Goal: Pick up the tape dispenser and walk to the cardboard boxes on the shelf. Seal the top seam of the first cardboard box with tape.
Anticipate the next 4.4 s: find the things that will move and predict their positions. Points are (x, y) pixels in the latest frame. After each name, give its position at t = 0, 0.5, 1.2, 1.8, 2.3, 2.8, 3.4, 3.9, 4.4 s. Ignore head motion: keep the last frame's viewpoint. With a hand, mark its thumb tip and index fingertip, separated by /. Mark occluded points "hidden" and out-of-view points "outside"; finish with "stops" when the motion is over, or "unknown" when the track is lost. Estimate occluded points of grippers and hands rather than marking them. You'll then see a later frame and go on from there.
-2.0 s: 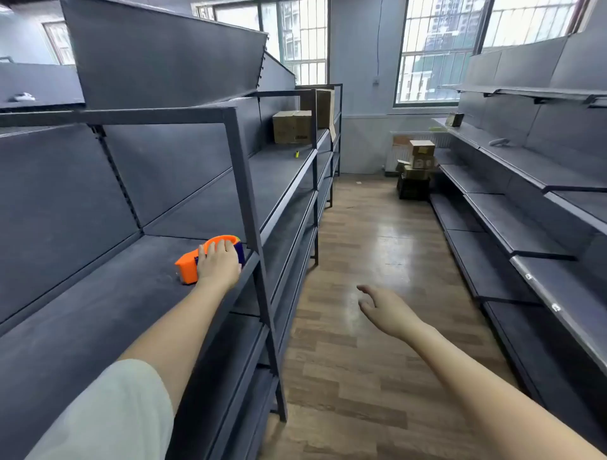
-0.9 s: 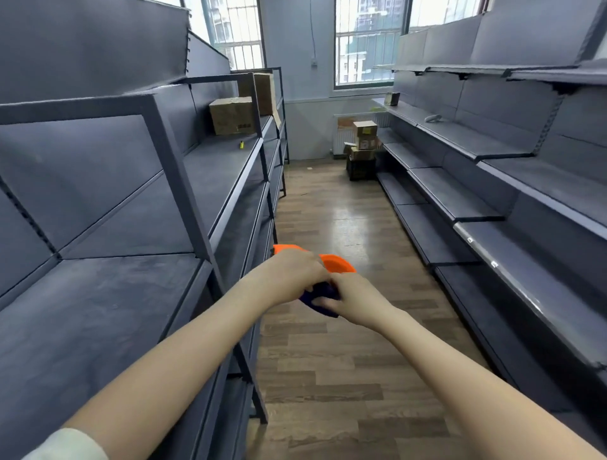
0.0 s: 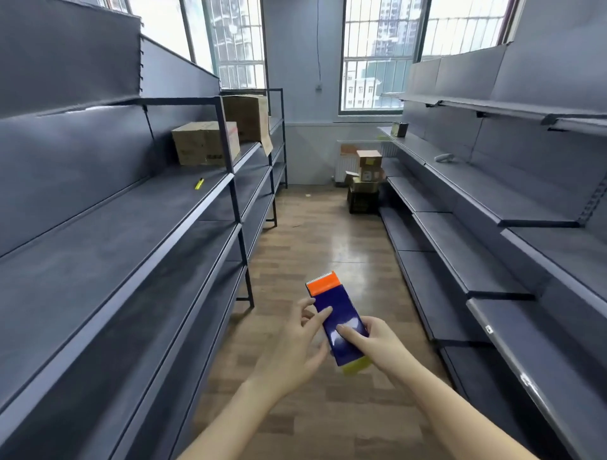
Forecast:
orange and blue tape dispenser: (338, 321) (312, 220) (305, 158) (278, 136) (251, 113) (226, 106) (217, 107) (215, 111) (215, 113)
left hand: (329, 337)/(332, 303) (312, 232)/(307, 211) (305, 162)/(301, 153) (280, 137)/(275, 132) (228, 119)/(221, 119) (220, 125)/(211, 124) (206, 116)/(205, 116) (201, 113)/(204, 114) (204, 117)/(205, 116)
right hand: (337, 327)/(334, 332) (309, 221)/(308, 222) (303, 157)/(302, 158) (276, 135)/(276, 138) (249, 111)/(250, 114) (225, 103)/(225, 105) (216, 98)/(211, 105) (214, 104)/(220, 109) (218, 104)/(210, 110)

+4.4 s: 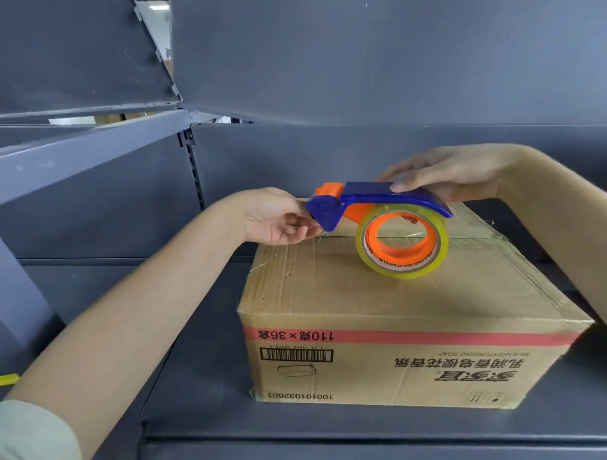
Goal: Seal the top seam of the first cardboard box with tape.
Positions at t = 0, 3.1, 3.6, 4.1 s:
orange and blue tape dispenser: (383, 223) (447, 213) stops
right hand: (390, 195)/(372, 202) (453, 201)/(418, 179) (449, 202)/(415, 179) (449, 199)/(411, 177)

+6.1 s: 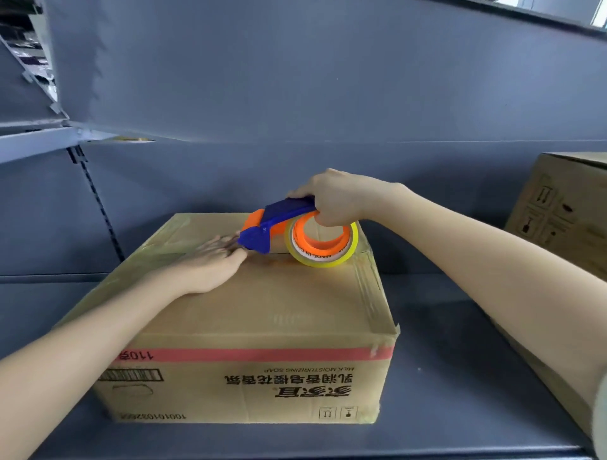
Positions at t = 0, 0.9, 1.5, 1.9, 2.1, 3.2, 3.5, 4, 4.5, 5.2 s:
orange and blue tape dispenser: (302, 231) (387, 232) (388, 240) (360, 245) (384, 246) (413, 257) (432, 256) (405, 285) (417, 276) (413, 239)
right hand: (315, 208)/(286, 200) (404, 218)/(360, 198) (405, 227)/(366, 207) (382, 233)/(348, 215) (408, 230)/(365, 210) (433, 244)/(390, 216) (452, 243)/(406, 217) (422, 267)/(376, 254) (431, 260)/(395, 241) (430, 228)/(409, 197)

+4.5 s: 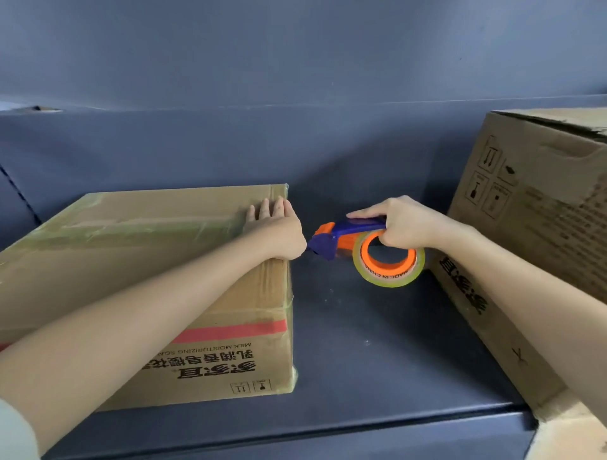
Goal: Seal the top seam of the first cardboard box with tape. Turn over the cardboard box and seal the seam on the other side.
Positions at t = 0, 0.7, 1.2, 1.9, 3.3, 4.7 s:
orange and blue tape dispenser: (368, 249) (362, 211) (307, 171) (190, 205) (141, 252) (141, 252)
cardboard box with red stripe: (142, 296) (142, 296) (142, 296) (142, 296) (193, 344) (212, 352)
left hand: (280, 235)/(283, 199) (282, 222)/(277, 212) (291, 229)/(294, 206) (160, 234)/(147, 214) (117, 295)/(125, 256) (239, 417)/(230, 286)
right hand: (380, 232)/(344, 214) (377, 198)/(356, 164) (330, 160)/(314, 115) (211, 214)/(191, 168) (130, 322)/(130, 279) (230, 274)/(228, 254)

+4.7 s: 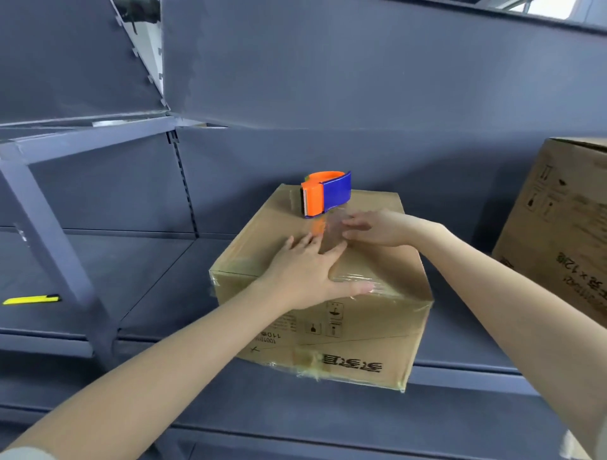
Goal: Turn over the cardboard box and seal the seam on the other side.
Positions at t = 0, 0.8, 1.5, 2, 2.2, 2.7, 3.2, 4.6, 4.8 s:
orange and blue tape dispenser: (325, 193) (331, 184) (338, 178) (365, 223) (353, 245) (368, 324) (404, 324) (342, 256) (343, 261)
cardboard box with red stripe: (322, 285) (353, 276) stops
left hand: (370, 287)/(346, 236) (304, 193)/(298, 185) (298, 169)/(294, 185) (286, 213)/(292, 231) (277, 223)/(281, 243) (229, 252)/(228, 278) (253, 254)/(255, 277) (251, 268)/(243, 293) (251, 275)/(229, 263)
right hand: (342, 232)/(336, 223) (351, 191)/(342, 175) (351, 176)/(358, 179) (341, 168)/(379, 201) (333, 177)/(373, 218) (355, 227)/(399, 269) (375, 238)/(401, 274) (309, 203)/(340, 218) (308, 206)/(340, 220)

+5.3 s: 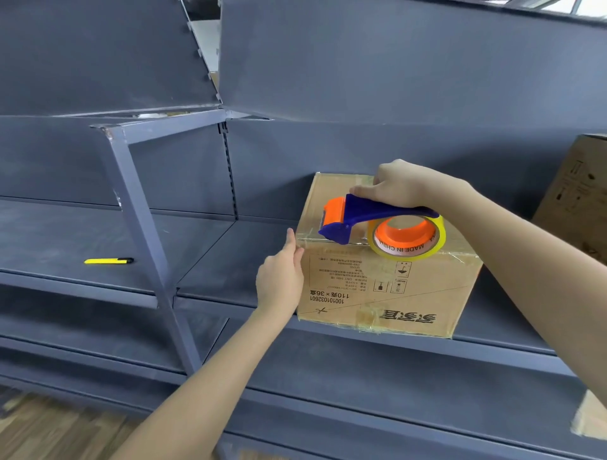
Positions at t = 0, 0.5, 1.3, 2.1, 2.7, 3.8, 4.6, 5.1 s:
orange and blue tape dispenser: (383, 226) (381, 226) (392, 227) (403, 221) (398, 221) (381, 220) (404, 228) (474, 239)
cardboard box with red stripe: (382, 256) (382, 256) (370, 256) (375, 254) (378, 251) (340, 255) (347, 256) (340, 256)
left hand: (300, 245)/(286, 226) (330, 256)/(322, 233) (309, 254)/(304, 225) (404, 213)/(365, 189) (393, 228)/(359, 196) (309, 256)/(299, 223) (347, 270)/(324, 242) (342, 268)/(318, 235)
right hand: (348, 186)/(375, 199) (343, 189)/(369, 197) (351, 190)/(381, 202) (353, 189)/(387, 207) (402, 197)/(389, 194) (391, 198)/(369, 194) (416, 205)/(369, 193) (491, 217)/(436, 201)

